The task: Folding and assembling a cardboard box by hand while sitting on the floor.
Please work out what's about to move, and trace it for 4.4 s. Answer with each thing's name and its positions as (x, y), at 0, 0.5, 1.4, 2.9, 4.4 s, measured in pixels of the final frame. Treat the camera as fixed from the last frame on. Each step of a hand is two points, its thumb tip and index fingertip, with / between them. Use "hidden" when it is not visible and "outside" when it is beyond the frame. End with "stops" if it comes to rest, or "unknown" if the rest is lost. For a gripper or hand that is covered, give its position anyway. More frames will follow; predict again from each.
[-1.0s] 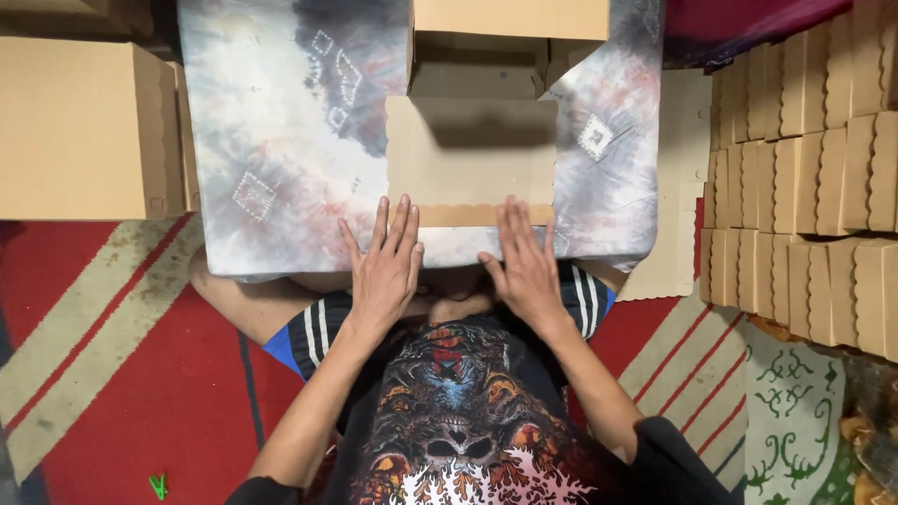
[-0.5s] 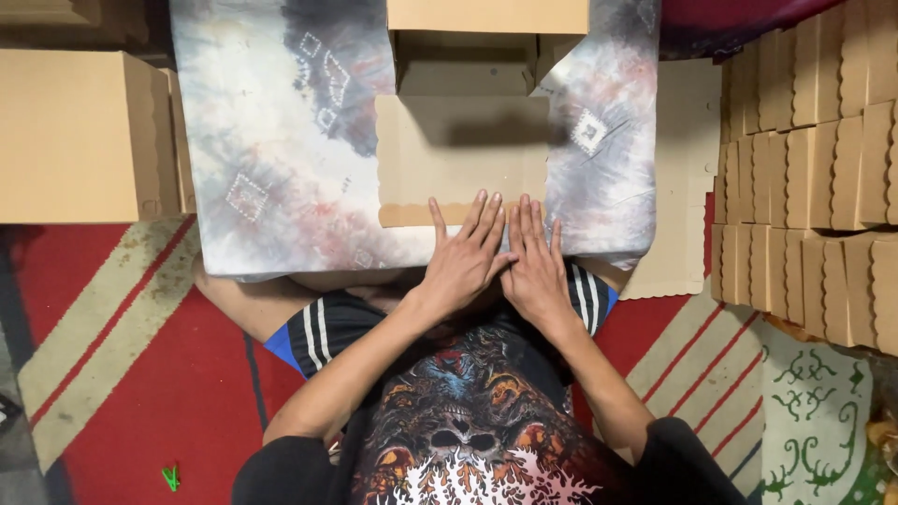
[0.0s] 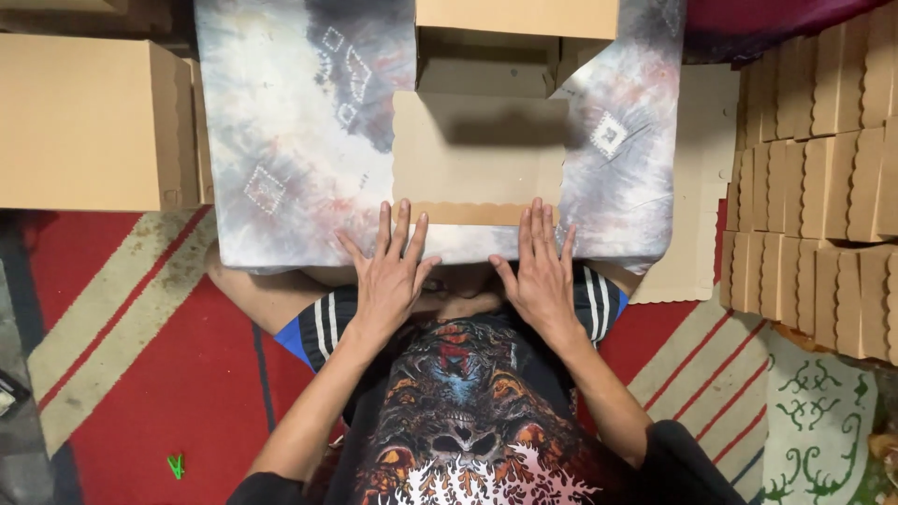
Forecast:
left hand: (438, 255)/(427, 214) (440, 255)/(428, 214) (457, 259)/(448, 216) (501, 271)/(488, 222) (490, 258)/(499, 220)
right hand: (493, 257)/(524, 209) (454, 261)/(466, 216) (507, 261)/(535, 218) (512, 261)/(535, 216) (528, 255)/(539, 218)

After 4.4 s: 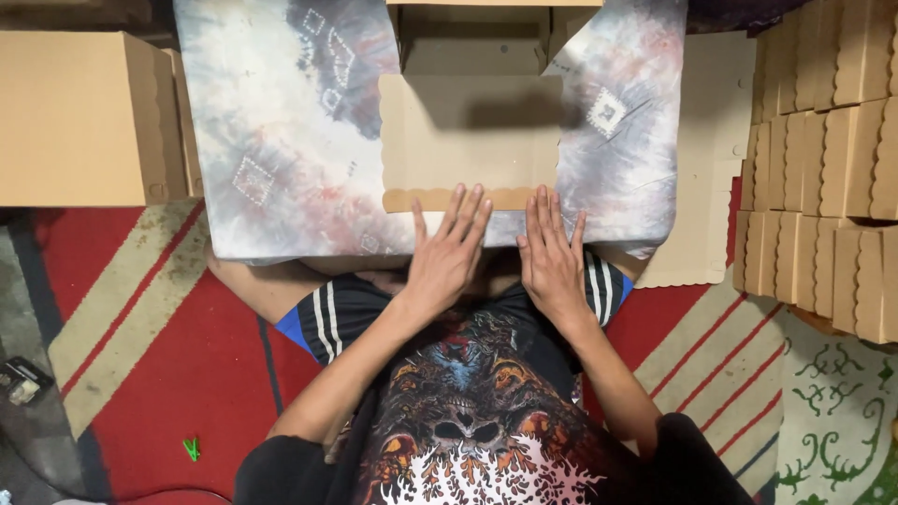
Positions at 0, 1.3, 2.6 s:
left hand: (480, 240)/(489, 200) (511, 236)/(514, 198) (452, 230)/(443, 192)

